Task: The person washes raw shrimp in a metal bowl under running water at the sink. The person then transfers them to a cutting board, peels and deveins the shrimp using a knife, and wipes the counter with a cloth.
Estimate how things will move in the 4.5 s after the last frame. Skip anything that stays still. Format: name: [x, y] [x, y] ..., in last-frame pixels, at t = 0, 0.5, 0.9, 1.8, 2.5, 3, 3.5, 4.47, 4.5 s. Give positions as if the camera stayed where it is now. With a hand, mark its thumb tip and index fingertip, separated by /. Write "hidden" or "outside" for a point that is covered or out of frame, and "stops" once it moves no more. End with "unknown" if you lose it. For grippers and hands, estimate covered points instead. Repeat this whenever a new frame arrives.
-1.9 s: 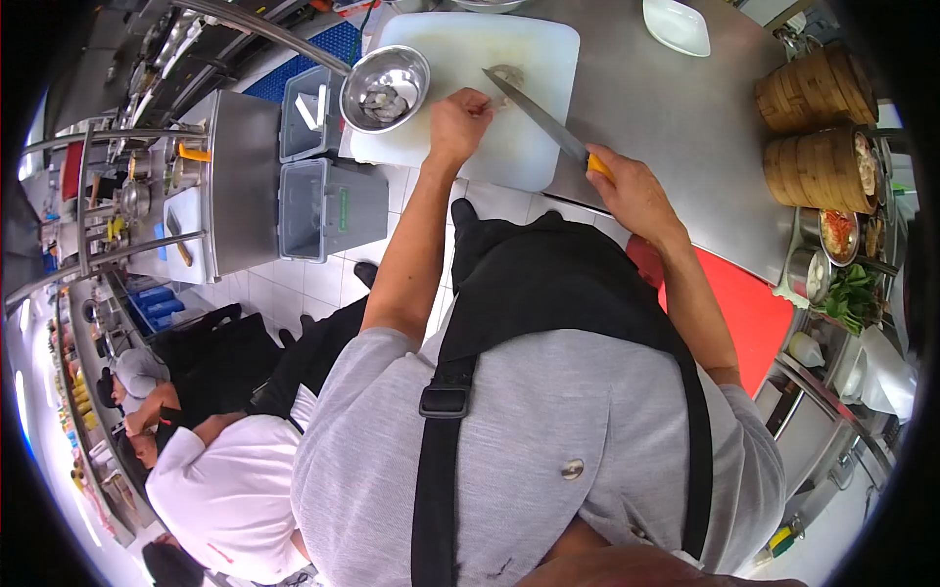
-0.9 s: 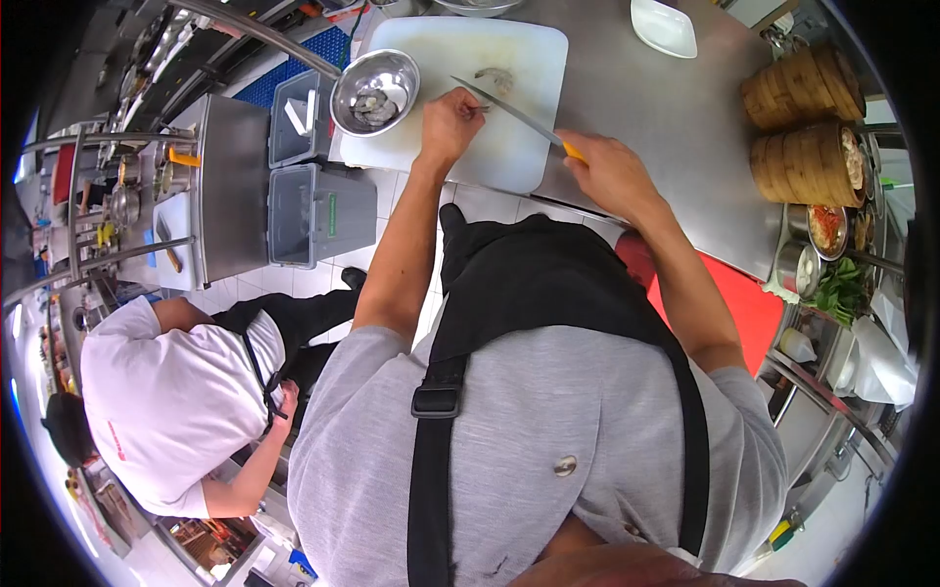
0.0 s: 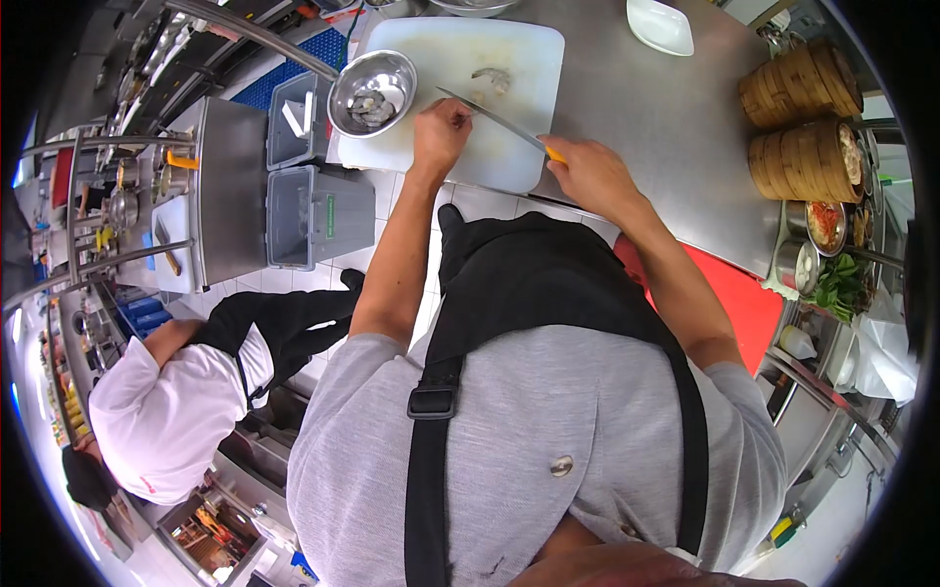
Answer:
yellow-handled knife: [523, 134] [537, 123] [543, 146] [553, 178] [576, 183] [570, 175] [575, 180] [538, 157] [538, 158]
left hand: [467, 121]/[464, 113] [460, 116]/[455, 112] [471, 108]/[468, 103] [470, 106]/[468, 104] [470, 98]/[459, 99] [480, 114]/[481, 103] [465, 106]/[467, 104] [455, 123]/[449, 117] [457, 123]/[451, 118]
right hand: [558, 164]/[549, 142] [567, 159]/[561, 134] [564, 170]/[558, 144] [577, 201]/[566, 176] [605, 211]/[594, 185] [598, 204]/[588, 180] [600, 204]/[591, 179] [566, 186]/[558, 159] [566, 186]/[557, 159]

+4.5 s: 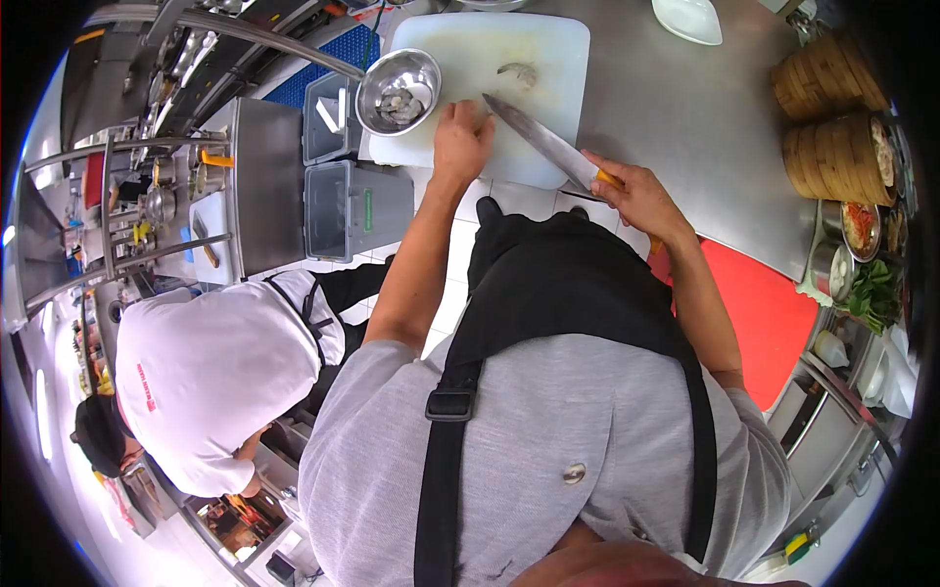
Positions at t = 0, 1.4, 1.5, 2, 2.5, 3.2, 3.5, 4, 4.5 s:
yellow-handled knife: [564, 154] [566, 116] [560, 120] [573, 134] [579, 157] [578, 146] [562, 140] [560, 144] [553, 138]
raw shrimp: [482, 120] [511, 76] stops
raw shrimp: hidden hidden hidden [481, 104] [496, 130] stops
left hand: [484, 120]/[477, 114] [399, 107]/[391, 109] [410, 109]/[400, 109] [482, 105]/[473, 98] [509, 130]/[501, 120] [503, 126]/[498, 118] [504, 127]/[502, 119] [502, 129]/[496, 123] [498, 132]/[485, 128]
right hand: [593, 183]/[584, 155] [604, 149]/[598, 125] [601, 149]/[595, 126] [603, 160]/[598, 137] [607, 182]/[599, 154] [623, 184]/[612, 154] [608, 177]/[596, 151] [601, 174]/[588, 149] [594, 171]/[583, 145]

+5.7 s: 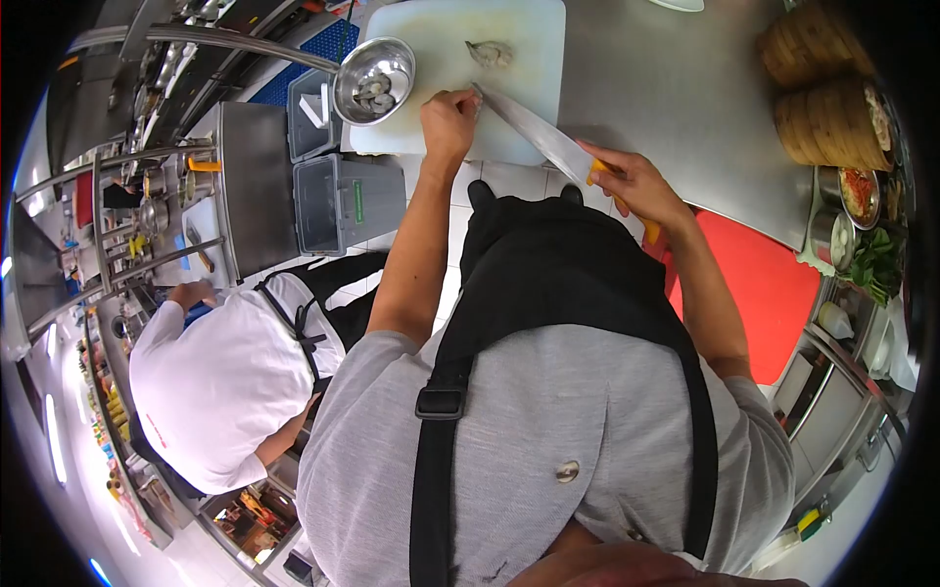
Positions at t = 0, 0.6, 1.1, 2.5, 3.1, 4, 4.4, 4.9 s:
yellow-handled knife: [560, 148] [587, 155] [573, 147] [562, 142] [561, 140] [557, 136] [555, 141] [548, 145]
raw shrimp: [476, 101] [471, 96] [477, 108] [478, 108] [479, 107] [479, 105] [479, 105] [482, 121]
left hand: [474, 99]/[470, 92] [472, 94]/[463, 99] [470, 94]/[469, 97] [467, 88]/[465, 86] [469, 95]/[467, 84] [468, 102]/[464, 94] [473, 108]/[468, 100] [464, 122]/[460, 113]
right hand: [593, 175]/[579, 145] [628, 184]/[612, 154] [613, 180]/[600, 148] [603, 175]/[591, 141] [600, 171]/[589, 139] [595, 168]/[583, 135] [594, 175]/[581, 140] [589, 176]/[576, 143]

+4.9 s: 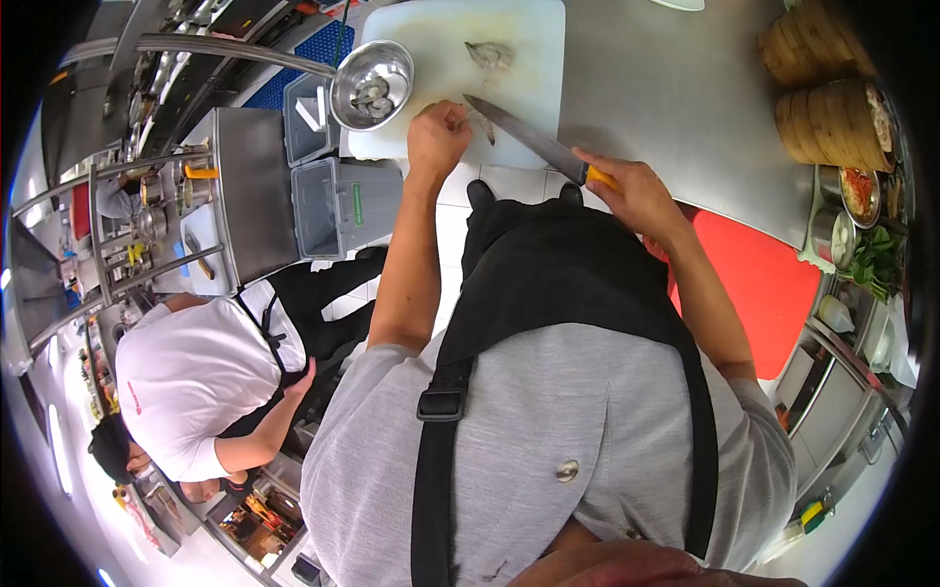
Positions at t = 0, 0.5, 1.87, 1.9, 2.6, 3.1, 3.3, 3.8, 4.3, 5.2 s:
yellow-handled knife: [551, 150] [557, 138] [561, 121] [563, 118] [549, 128] [548, 128] [551, 127] [555, 131] [554, 131] [529, 134]
raw shrimp: [482, 125] [479, 124] [433, 111] [437, 102] [485, 34] stops
raw shrimp: hidden hidden hidden hidden hidden [388, 81] [374, 81] [453, 128] [461, 108] [455, 119]
left hand: [464, 126]/[460, 117] [454, 124]/[457, 117] [426, 110]/[422, 103] [426, 100]/[423, 92] [371, 96]/[361, 94] [392, 84]/[377, 85] [399, 75]/[389, 79] [461, 132]/[452, 123] [470, 114]/[463, 109] [462, 118]/[457, 111]
right hand: [592, 181]/[579, 147] [599, 169]/[581, 136] [607, 159]/[592, 126] [609, 160]/[593, 128] [597, 167]/[581, 136] [594, 163]/[581, 133] [595, 162]/[583, 132] [598, 166]/[593, 145] [604, 170]/[594, 143] [578, 165]/[563, 141]

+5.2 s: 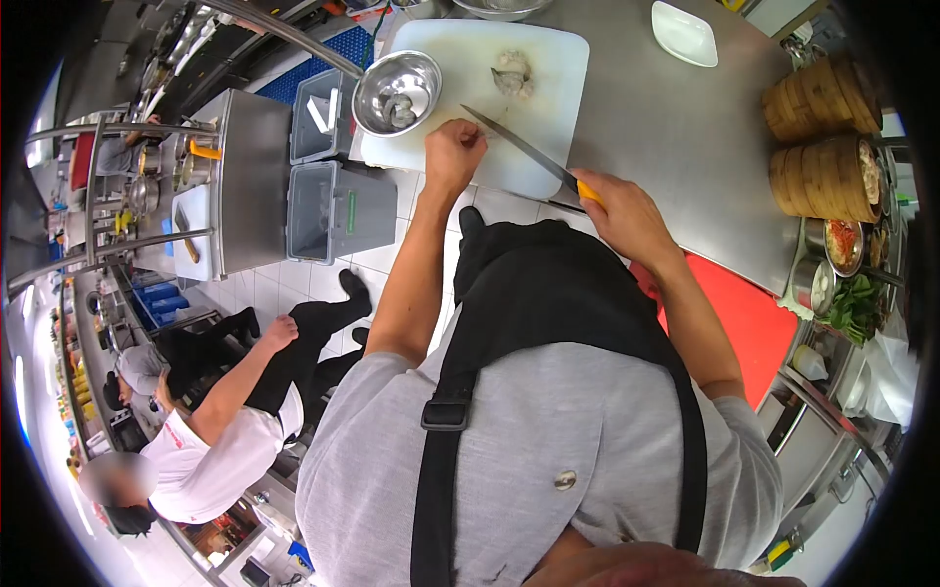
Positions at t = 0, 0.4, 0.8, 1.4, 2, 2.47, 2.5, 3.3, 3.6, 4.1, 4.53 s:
yellow-handled knife: [545, 163] [535, 162] [563, 163] [560, 172] [557, 167] [568, 184] [570, 186] [566, 180] [571, 174] [568, 176] [567, 166]
right hand: [587, 197]/[576, 173] [579, 195]/[569, 170] [595, 195]/[589, 170] [587, 199]/[579, 170] [587, 192]/[576, 163] [600, 210]/[588, 182] [602, 212]/[589, 185] [600, 208]/[589, 178] [600, 203]/[591, 173] stops

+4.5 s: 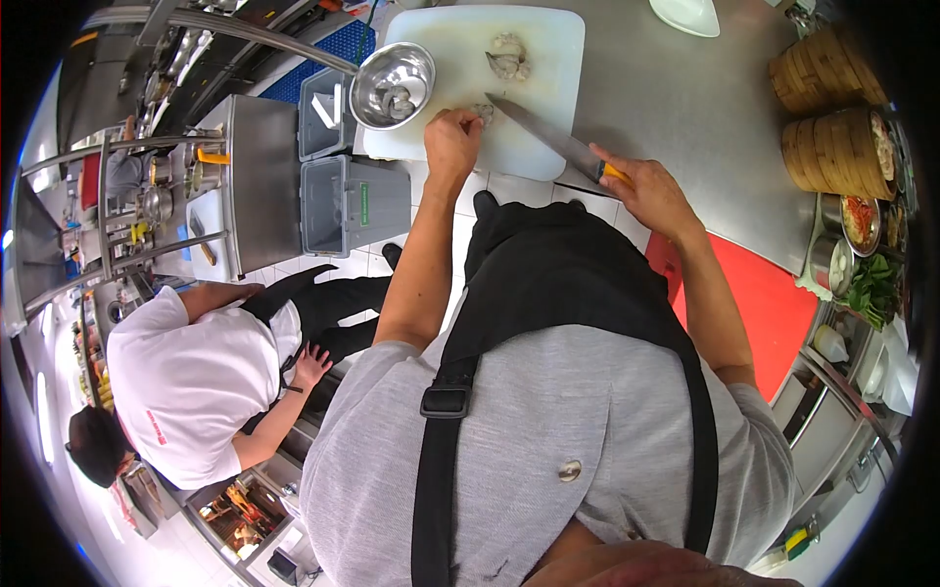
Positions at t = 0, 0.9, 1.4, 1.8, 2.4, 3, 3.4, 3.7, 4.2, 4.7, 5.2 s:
yellow-handled knife: [567, 147] [555, 136] [560, 147] [562, 161] [573, 157] [559, 162] [559, 158] [559, 143] [552, 161] [563, 135] [564, 135]
raw shrimp: [482, 113] [473, 115] [473, 120] [473, 118] [475, 120] [463, 132] [459, 133] [475, 64] [500, 59] stops
raw shrimp: hidden hidden hidden hidden hidden hidden hidden hidden hidden [409, 89] [452, 86]
left hand: [478, 121]/[473, 119] [468, 135]/[462, 128] [478, 138]/[465, 138] [476, 133]/[465, 135] [478, 135]/[468, 136] [472, 143]/[463, 145] [470, 139]/[461, 137] [471, 72]/[464, 68] [385, 87]/[380, 88] [405, 92]/[396, 86] [462, 88]/[454, 80]
right hand: [602, 179]/[594, 148] [590, 163]/[580, 135] [593, 178]/[583, 147] [599, 189]/[588, 156] [609, 188]/[599, 158] [600, 190]/[588, 158] [599, 182]/[589, 151] [596, 173]/[590, 148] [592, 187]/[586, 161] [595, 166]/[594, 143] [597, 166]/[597, 146]

